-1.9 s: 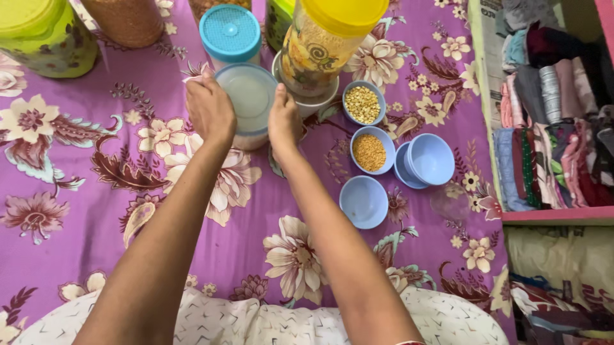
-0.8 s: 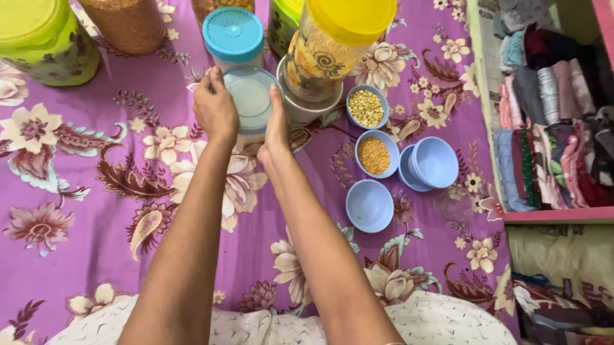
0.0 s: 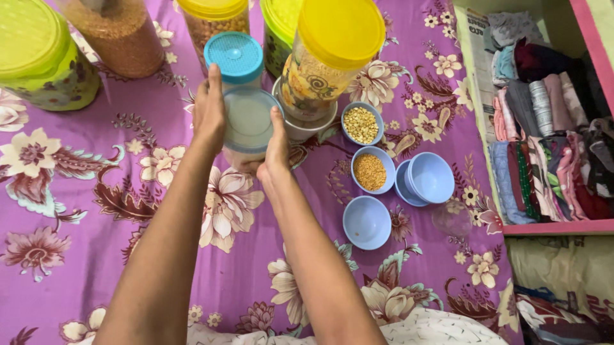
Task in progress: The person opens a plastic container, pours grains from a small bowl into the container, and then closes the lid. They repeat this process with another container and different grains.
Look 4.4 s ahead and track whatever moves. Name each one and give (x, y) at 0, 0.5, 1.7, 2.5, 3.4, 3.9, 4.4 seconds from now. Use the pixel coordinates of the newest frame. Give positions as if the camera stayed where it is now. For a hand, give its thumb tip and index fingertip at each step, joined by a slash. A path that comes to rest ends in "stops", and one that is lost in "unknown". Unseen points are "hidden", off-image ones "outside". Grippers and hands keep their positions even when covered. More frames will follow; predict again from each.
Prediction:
clear container with grey-blue lid: (248, 125) (247, 123) (244, 112) (248, 114) (241, 115) stops
left hand: (213, 69)/(209, 81) (229, 63)/(220, 54) (223, 62)/(217, 99) (218, 75)/(212, 86) (296, 130)/(292, 112) (295, 120)/(291, 110) (296, 120)/(291, 100)
right hand: (277, 105)/(259, 113) (278, 105)/(258, 111) (269, 94)/(262, 104) (273, 98)/(256, 103) (316, 123)/(327, 108) (314, 118)/(321, 104) (317, 112)/(321, 103)

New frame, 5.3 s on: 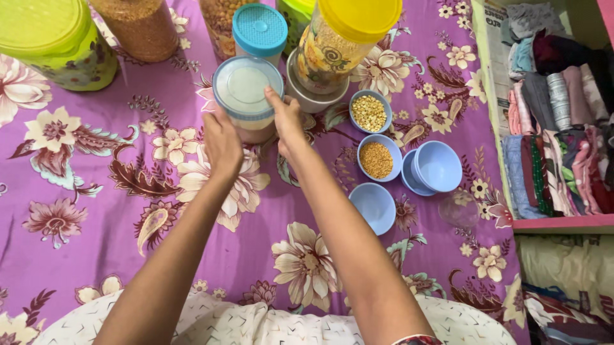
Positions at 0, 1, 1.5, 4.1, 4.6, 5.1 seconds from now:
clear container with grey-blue lid: (249, 98) (282, 100) (288, 88) (290, 80) stops
clear jar of orange lentils: (139, 26) (139, 26) (139, 26) (148, 30) (139, 49) (154, 58)
small yellow jar lid: hidden hidden hidden outside (118, 17) (135, 26)
left hand: (219, 105)/(221, 116) (261, 96)/(248, 98) (230, 92)/(202, 83) (120, 25)/outside (136, 46)/(119, 21) (148, 42)/(120, 18)
right hand: (267, 88)/(279, 95) (303, 95)/(308, 100) (247, 90)/(266, 66) (129, 19)/outside (137, 45)/(140, 7) (153, 40)/(139, 16)

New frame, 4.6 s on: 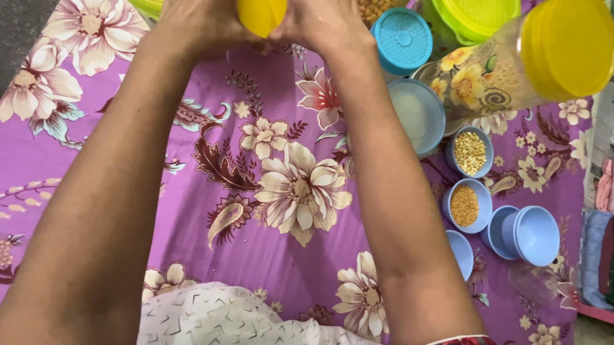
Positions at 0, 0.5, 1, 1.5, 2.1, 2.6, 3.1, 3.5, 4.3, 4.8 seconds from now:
clear jar of orange lentils: (257, 42) (270, 55) (281, 69) (303, 110) (332, 177) (342, 211) (337, 203) (333, 197) (334, 192) (337, 198)
small yellow jar lid: (262, 11) (274, 25) (283, 31) (306, 83) (340, 148) (361, 170) (361, 151) (346, 134) (340, 130) (346, 153)
left hand: (271, 51)/(259, 15) (282, 47)/(262, 12) (289, 57)/outside (307, 115)/(292, 40) (332, 182)/(337, 111) (344, 220)/(352, 130) (362, 211)/(344, 120) (360, 188)/(318, 115) (358, 178)/(314, 112) (366, 194)/(313, 128)
right hand: (270, 48)/(288, 5) (285, 44)/(284, 16) (305, 64)/outside (315, 113)/(327, 30) (348, 177)/(368, 102) (366, 222)/(397, 134) (363, 214)/(412, 101) (310, 172)/(407, 82) (322, 165)/(367, 86) (349, 203)/(352, 102)

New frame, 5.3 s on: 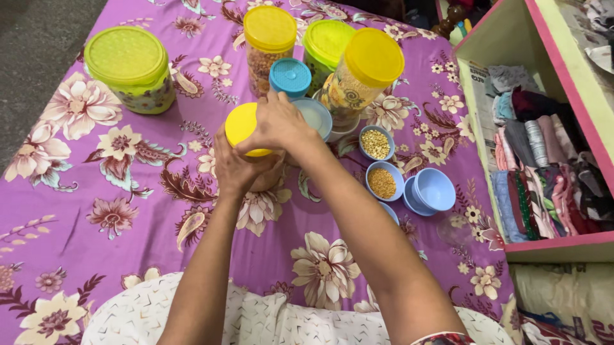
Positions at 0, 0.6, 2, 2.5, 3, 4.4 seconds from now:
right hand: (241, 152)/(264, 106) (251, 159)/(263, 99) (246, 162)/(245, 92) (246, 163)/(244, 92) (244, 159)/(249, 89) (242, 155)/(256, 84)

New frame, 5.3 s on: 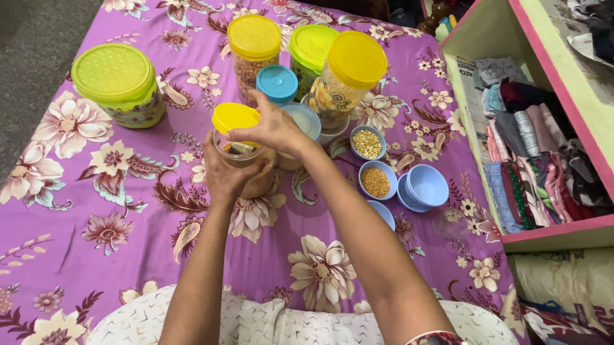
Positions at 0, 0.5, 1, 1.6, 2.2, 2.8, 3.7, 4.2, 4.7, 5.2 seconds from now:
clear jar of orange lentils: (248, 165) (247, 159) (247, 156) (247, 154) (240, 150) stops
small yellow jar lid: (237, 120) (243, 114) (252, 114) (285, 120) (306, 135) (320, 166) (322, 183) (318, 185) (321, 186) (328, 187)
left hand: (263, 162)/(209, 131) (262, 159)/(210, 129) (263, 160)/(210, 129) (269, 129)/(216, 108) (291, 162)/(275, 154) (295, 169)/(290, 162) (300, 182)/(296, 179) stops
right hand: (232, 139)/(253, 89) (239, 127)/(262, 89) (254, 114)/(260, 99) (296, 107)/(279, 110) (322, 114)/(298, 119) (337, 137)/(315, 156) (334, 174)/(329, 184) (329, 178)/(329, 190) (332, 179)/(336, 180) (343, 178)/(342, 179)

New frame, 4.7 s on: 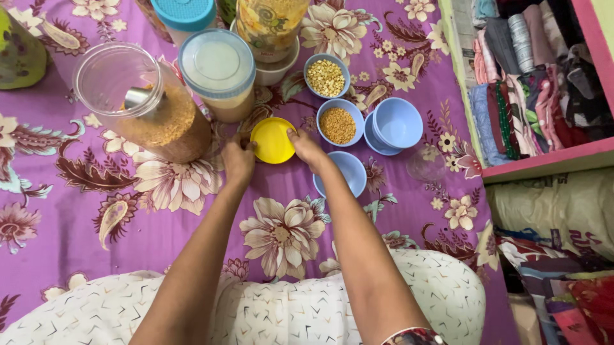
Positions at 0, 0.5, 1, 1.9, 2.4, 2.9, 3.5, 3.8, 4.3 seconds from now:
blue bowl of orange lentils: (340, 123) (340, 123) (340, 123) (343, 121) (343, 119) (337, 114) (311, 98) (292, 93) (222, 54)
left hand: (254, 142)/(249, 135) (252, 142)/(248, 135) (270, 130)/(267, 124) (317, 117)/(316, 120) (308, 112)/(317, 118) (295, 108)/(309, 111) (272, 90)/(288, 93) (265, 91)/(273, 89) (184, 48)/(203, 47)
right hand: (290, 130)/(298, 129) (303, 128)/(303, 129) (324, 125)/(322, 122) (344, 132)/(370, 139) (350, 134)/(353, 144) (350, 129)/(355, 136) (334, 109)/(336, 120) (322, 103)/(325, 113) (279, 53)/(266, 49)

